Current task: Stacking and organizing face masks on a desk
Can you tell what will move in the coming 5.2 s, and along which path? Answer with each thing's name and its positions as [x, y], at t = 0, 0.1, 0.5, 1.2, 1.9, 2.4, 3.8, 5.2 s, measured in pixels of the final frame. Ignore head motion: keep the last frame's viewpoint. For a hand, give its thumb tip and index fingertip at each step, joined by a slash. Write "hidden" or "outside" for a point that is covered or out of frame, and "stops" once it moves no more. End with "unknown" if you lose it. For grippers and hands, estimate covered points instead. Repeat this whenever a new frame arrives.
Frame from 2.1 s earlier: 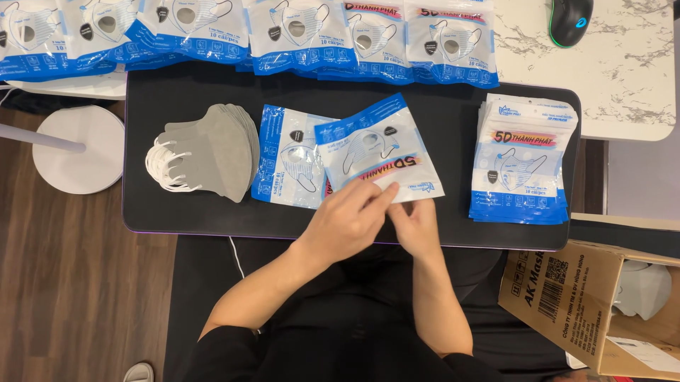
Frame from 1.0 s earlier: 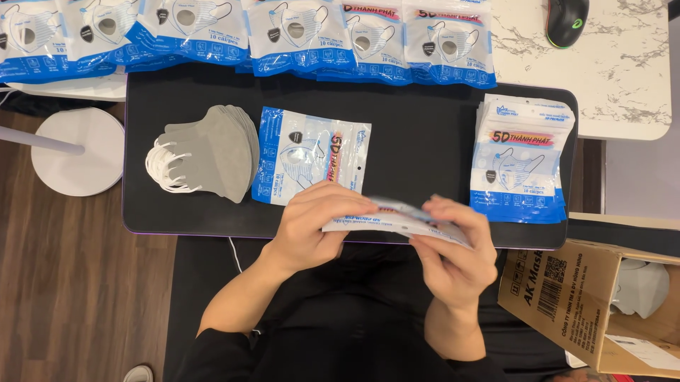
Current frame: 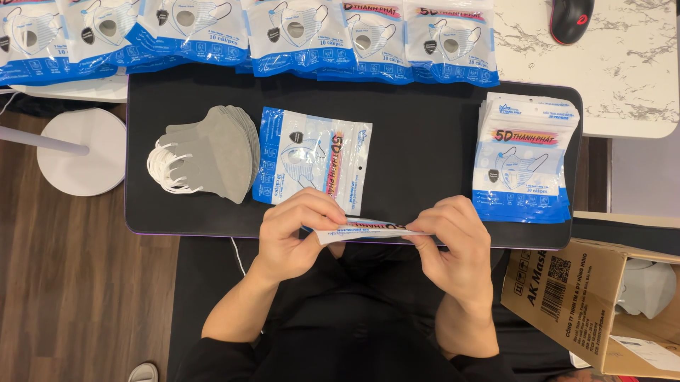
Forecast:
blue and white mask pouch: [368, 229] [367, 231] [368, 237] [371, 241] [402, 238] [392, 35] [375, 24] [375, 24]
blue and white mask pouch: [312, 160] [312, 160] [312, 160] [312, 160] [312, 160] [312, 160] [375, 204] [531, 166]
left hand: [346, 228]/[337, 231] [345, 229]/[338, 232] [356, 232]/[352, 239] [372, 238]/[369, 241] [362, 283]/[367, 218] [369, 53]/[389, 20] [357, 180]/[352, 172] [210, 143]/[210, 136]
right hand: [405, 225]/[406, 228] [405, 223]/[407, 230] [390, 229]/[393, 232] [378, 238]/[382, 244] [483, 216]/[478, 221] [406, 169]/[410, 155] [432, 200]/[460, 175] [467, 146]/[462, 140]

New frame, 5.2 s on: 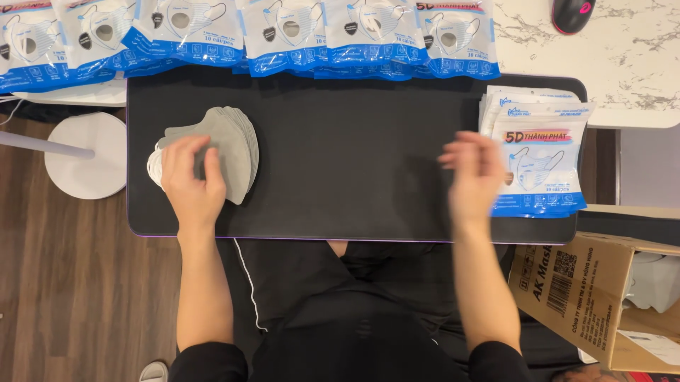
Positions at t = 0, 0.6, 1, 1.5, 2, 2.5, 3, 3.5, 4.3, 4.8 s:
gray folded face mask: [212, 155] [212, 157] [242, 174] [217, 151] [311, 176] [368, 166] stops
gray folded face mask: hidden hidden hidden hidden [207, 155] [207, 155] [207, 155] [207, 155] [211, 155] [320, 184]
left hand: [210, 145]/[209, 138] [219, 139]/[209, 135] [236, 161]/[234, 164] [204, 120]/[199, 120] [310, 149]/[308, 145] [371, 143]/[367, 137] [228, 129]/[229, 120] [223, 126]/[218, 119] [219, 131]/[212, 138] [312, 156]/[311, 143]
right hand: [468, 143]/[463, 137] [397, 138]/[363, 139] [392, 139]/[361, 138] [391, 139]/[361, 138] [397, 139]/[358, 140] [392, 145]/[363, 137] [390, 154]/[358, 127] [392, 152]/[357, 125] [388, 140]/[354, 129] [381, 144]/[357, 131]

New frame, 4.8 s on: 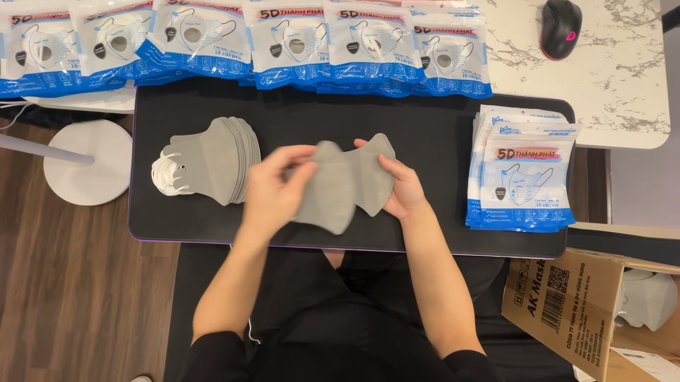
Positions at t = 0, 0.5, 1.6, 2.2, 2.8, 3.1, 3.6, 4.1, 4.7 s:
gray folded face mask: [322, 189] [365, 174] [363, 174] [359, 171] [361, 173] [364, 168] [368, 167] [365, 169] [373, 168]
gray folded face mask: [205, 161] [205, 161] [205, 161] [205, 161] [205, 161] [205, 161] [213, 160] [212, 160] [333, 181]
left hand: [314, 164]/[313, 151] [366, 151]/[363, 146] [217, 137]/[219, 126] [209, 141]/[209, 122] [212, 139]/[208, 125] [212, 139]/[206, 127] [211, 139]/[205, 129] [201, 137]/[193, 140] [324, 152]/[323, 141]
right hand: [381, 154]/[358, 141] [377, 167]/[363, 152] [369, 170]/[357, 144] [367, 168]/[355, 143] [370, 165]/[358, 142] [371, 164]/[361, 137] [381, 158]/[363, 135] [374, 162]/[361, 138] [375, 161]/[362, 139]

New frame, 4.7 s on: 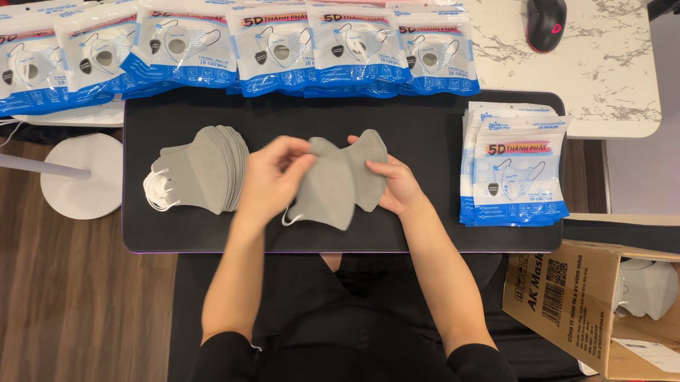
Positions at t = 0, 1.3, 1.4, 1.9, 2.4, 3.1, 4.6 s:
gray folded face mask: [321, 186] [354, 175] [354, 175] [355, 173] [353, 173] [352, 175] hidden
gray folded face mask: [195, 171] [195, 171] [195, 171] [195, 171] [196, 171] [222, 185] [352, 175]
left hand: [312, 157]/[310, 146] [373, 155]/[365, 119] [349, 149]/[336, 112] [193, 148]/[196, 126] [204, 147]/[192, 139] [215, 154]/[209, 142] [275, 124]/[272, 118]
right hand: [364, 163]/[351, 142] [361, 170]/[355, 159] [362, 168]/[355, 156] [362, 162]/[352, 149] stops

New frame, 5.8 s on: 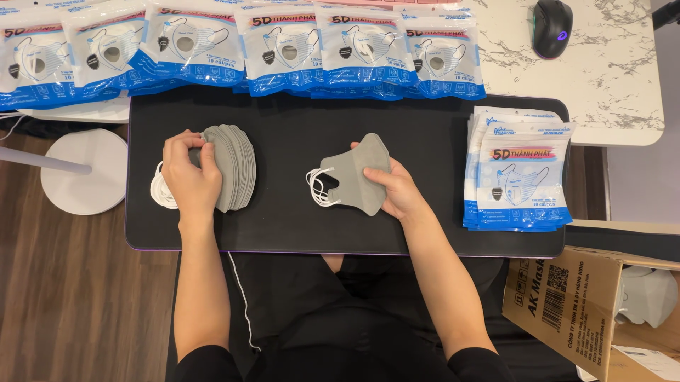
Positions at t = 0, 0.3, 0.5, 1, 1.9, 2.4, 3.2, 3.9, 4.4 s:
gray folded face mask: [201, 170] [203, 170] [203, 170] [205, 172] [364, 177] [361, 177] stops
left hand: [206, 143]/[202, 145] [198, 141]/[194, 143] [195, 143]/[186, 136] [176, 151]/[177, 155] [366, 150]/[363, 143] [363, 148]/[360, 143] [216, 147]/[215, 140] [212, 152]/[200, 136] [211, 153]/[197, 147]
right hand: [361, 169]/[354, 151] [361, 169]/[355, 153] [361, 170]/[355, 153] [363, 171]/[351, 147] [391, 145]/[364, 146] [365, 173]/[360, 158] stops

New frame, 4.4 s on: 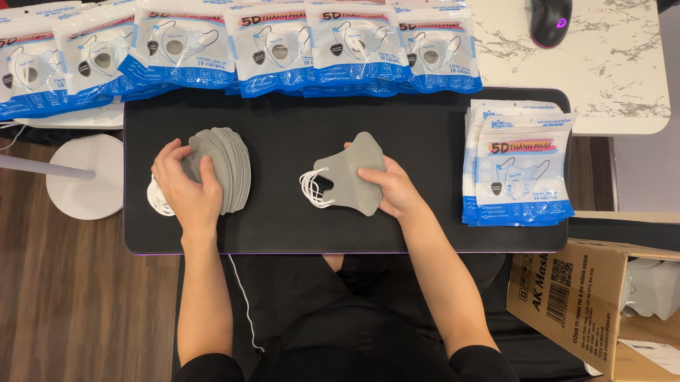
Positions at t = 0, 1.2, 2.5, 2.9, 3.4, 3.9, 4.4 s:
gray folded face mask: [200, 171] [316, 197] [355, 177] stops
left hand: [204, 157]/[190, 151] [301, 165]/[293, 149] [355, 150]/[338, 130] [224, 142]/[210, 128] [198, 155]/[196, 139] [199, 154]/[191, 146] [173, 161]/[174, 164]

